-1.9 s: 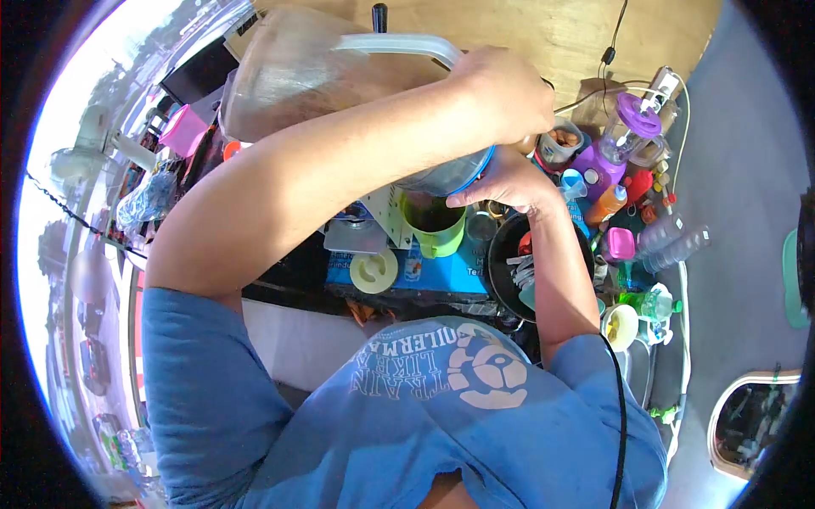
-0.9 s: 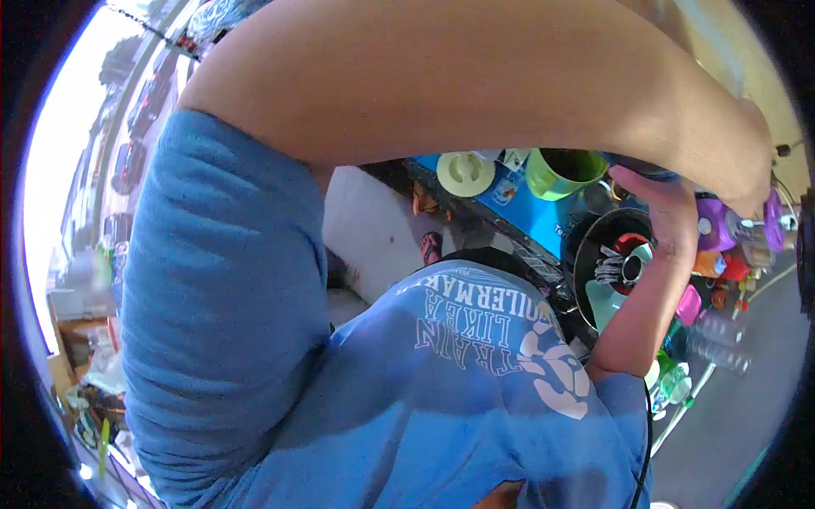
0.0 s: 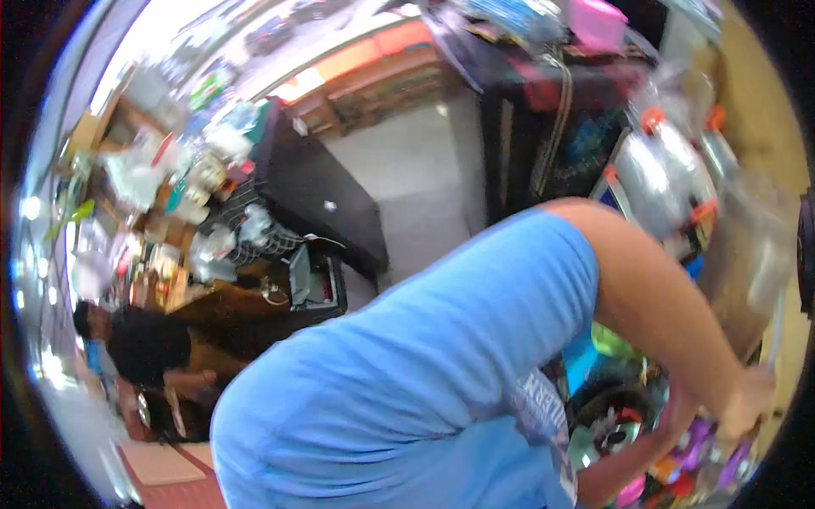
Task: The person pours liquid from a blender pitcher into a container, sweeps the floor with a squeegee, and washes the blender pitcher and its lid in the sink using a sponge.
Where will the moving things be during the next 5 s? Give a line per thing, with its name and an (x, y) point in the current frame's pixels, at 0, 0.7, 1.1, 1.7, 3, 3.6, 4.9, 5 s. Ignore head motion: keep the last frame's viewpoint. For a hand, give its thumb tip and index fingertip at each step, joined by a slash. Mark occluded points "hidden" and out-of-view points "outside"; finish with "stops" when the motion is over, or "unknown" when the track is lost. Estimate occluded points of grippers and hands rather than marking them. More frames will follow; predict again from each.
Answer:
clear pitcher with blue lid: (741, 267) (745, 266) (751, 279) (753, 305) (754, 293) (763, 295) (750, 289) (752, 291)
left hand: (734, 414)/(735, 407) (736, 422)/(739, 406) (726, 421)/(726, 416) (718, 436)/(720, 434) (730, 427)/(731, 425) (736, 429)/(736, 426) (736, 390)/(737, 386) (731, 394)/(735, 387)
right hand: (676, 374)/(695, 358) (671, 371)/(689, 354) (679, 379)/(694, 367) (683, 392)/(695, 381) (700, 381)/(711, 370) (693, 391)/(712, 376) (680, 377)/(700, 356) (682, 380)/(701, 358)

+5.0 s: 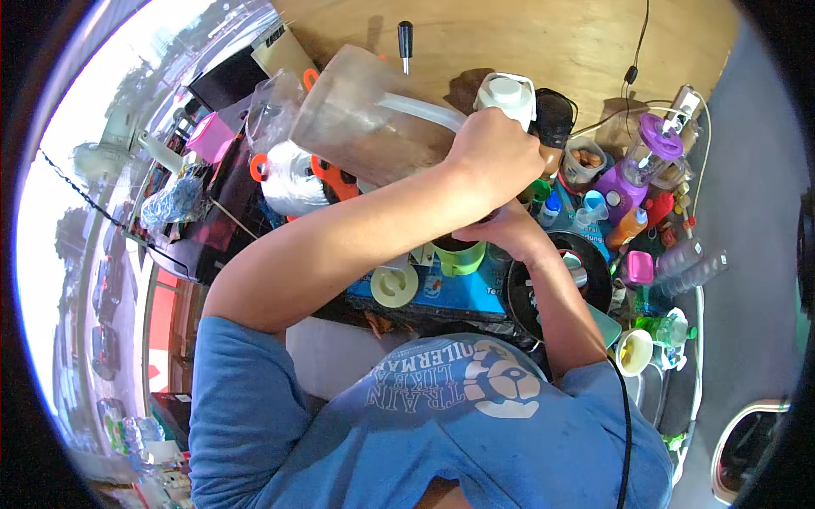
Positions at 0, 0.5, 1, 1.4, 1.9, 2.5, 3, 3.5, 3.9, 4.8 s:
clear pitcher with blue lid: (388, 134) (408, 134) (387, 170) (375, 207) (414, 237) (407, 247) (352, 284) (342, 291) (343, 282) (352, 279)
left hand: (502, 173)/(497, 165) (534, 185)/(527, 173) (523, 174)/(507, 149) (508, 164)/(459, 142) (415, 202)/(376, 223) (341, 268)/(350, 291) (284, 319)/(286, 308) (284, 331)/(288, 324) (284, 321)/(299, 326) (295, 318)/(309, 329)
right hand: (457, 234)/(458, 200) (480, 238)/(480, 194) (491, 240)/(484, 203) (494, 230)/(484, 202) (497, 235)/(488, 195) (498, 208)/(496, 184) (502, 206)/(491, 177) (505, 208)/(493, 177) (513, 217)/(501, 192) (523, 208)/(512, 177)

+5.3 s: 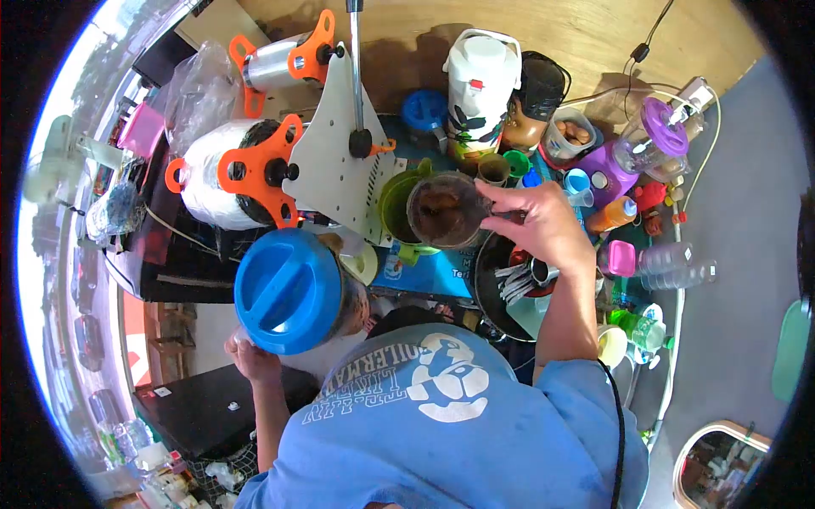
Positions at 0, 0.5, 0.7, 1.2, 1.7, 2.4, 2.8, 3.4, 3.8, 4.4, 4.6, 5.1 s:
clear pitcher with blue lid: (301, 291) (303, 294) (302, 300) (306, 314) (328, 300) (523, 476) outside outside outside outside stops
brown cloth tea strainer: (446, 210) (498, 174) (525, 143) (505, 152) (493, 172) (493, 172) (493, 172) (493, 172) (493, 172) hidden hidden hidden
left hand: (240, 339)/(249, 335) (244, 345)/(258, 349) (245, 352)/(259, 358) (254, 364)/(270, 372) (267, 360)/(285, 362) (491, 500)/(507, 494) outside outside outside outside outside outside
right hand: (490, 223)/(481, 184) (532, 191)/(537, 160) (558, 168)/(567, 142) (514, 167)/(523, 159) (478, 325)/(462, 298) (522, 495)/(503, 494) outside outside outside outside outside outside

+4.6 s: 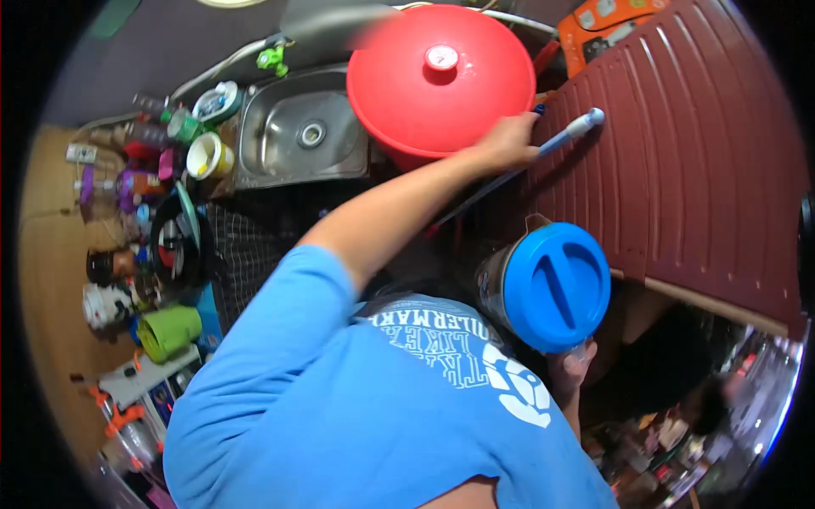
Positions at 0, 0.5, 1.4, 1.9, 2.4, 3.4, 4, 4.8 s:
clear pitcher with blue lid: (544, 288) (563, 275) (439, 249) (418, 257) (452, 257) (467, 257) (481, 267) (399, 398)
mop with pale blue handle and red head: (516, 169) (406, 254) (301, 411) (322, 468) (378, 419) (436, 386) (362, 378) (300, 377)
left hand: (535, 150)/(532, 125) (443, 225)/(438, 222) (274, 452)/(284, 455) (335, 456)/(333, 458) (406, 468)/(396, 459) (490, 443)/(469, 436) (377, 440)/(368, 423) (298, 396)/(296, 382)
right hand: (565, 364)/(576, 323) (603, 334)/(598, 297) (528, 273)/(517, 276) (490, 243)/(486, 261) (529, 254)/(534, 268) (537, 251)/(545, 268) (549, 282)/(551, 299) (455, 446)/(457, 450)

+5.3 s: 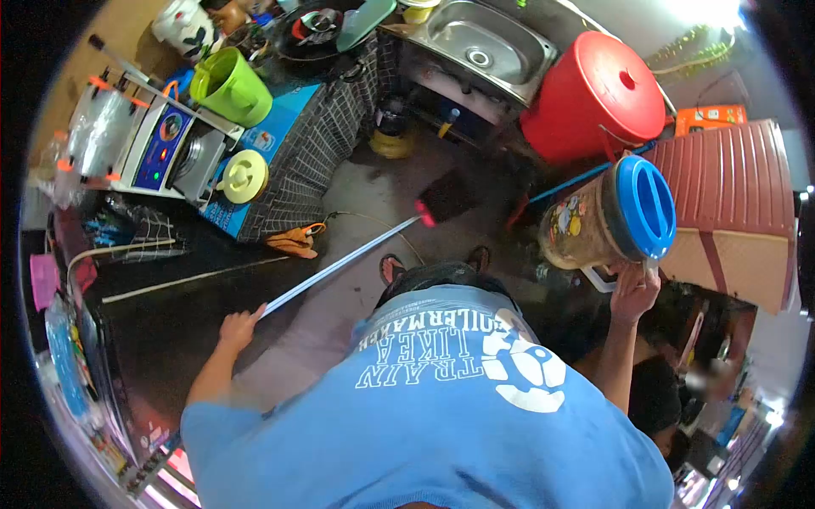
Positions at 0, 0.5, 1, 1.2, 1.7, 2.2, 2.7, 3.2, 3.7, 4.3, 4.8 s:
clear pitcher with blue lid: (607, 219) (622, 252) (626, 257) (633, 257) (625, 240) (618, 218) (583, 200) (572, 192) (575, 213) (589, 223) (591, 232)
mop with pale blue handle and red head: (337, 266) (432, 224) (364, 275) (392, 253) (374, 257) (383, 237) (340, 298) (365, 275) (364, 333) (382, 264) (365, 297)
left hand: (251, 324)/(265, 305) (367, 264)/(377, 249) (264, 324)/(286, 302) (288, 281)/(312, 267) (268, 310)/(286, 289) (333, 318)/(339, 296) (302, 402)/(301, 377) (350, 376)/(342, 349) (319, 417)/(319, 389) (318, 323)/(335, 303) (312, 381)/(316, 356)
right hand: (652, 271)/(633, 292) (656, 300)/(635, 315) (650, 304)/(632, 316) (657, 304)/(639, 314) (655, 291)/(638, 302) (654, 266)/(637, 282) (637, 245)/(620, 263) (626, 223)/(613, 242) (629, 248)/(615, 266) (646, 263)/(630, 279) (640, 275)/(621, 290)

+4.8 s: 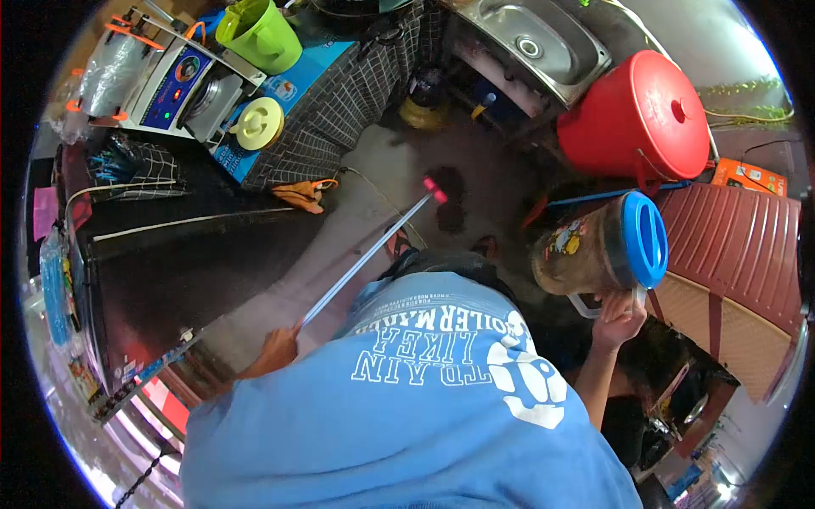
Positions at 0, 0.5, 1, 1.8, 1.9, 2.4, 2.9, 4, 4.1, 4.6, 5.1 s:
clear pitcher with blue lid: (601, 248) (599, 241) (603, 266) (598, 273) (603, 278) (621, 339) (616, 366) (653, 314) (653, 317) (634, 363) (621, 358)
mop with pale blue handle and red head: (360, 263) (343, 280) (381, 228) (319, 254) (330, 244) (408, 235) (350, 151) (684, 204) (679, 207) (691, 229) (702, 223)
left hand: (293, 340)/(301, 314) (265, 354)/(276, 355) (303, 279)/(321, 257) (220, 293)/(240, 274) (230, 273)/(253, 256) (315, 231)/(334, 221) (275, 54)/(270, 54) (743, 189)/(740, 185) (740, 190)/(740, 186) (750, 213)/(760, 227) (755, 217)/(773, 204)
right hand: (640, 305)/(617, 314) (642, 301)/(620, 312) (638, 319)/(616, 331) (626, 335)/(603, 345) (627, 342)/(604, 351) (605, 379)/(581, 389) (596, 397)/(573, 402) (640, 347)/(623, 355) (637, 346)/(623, 354) (614, 374)/(600, 376) (601, 366)/(588, 360)

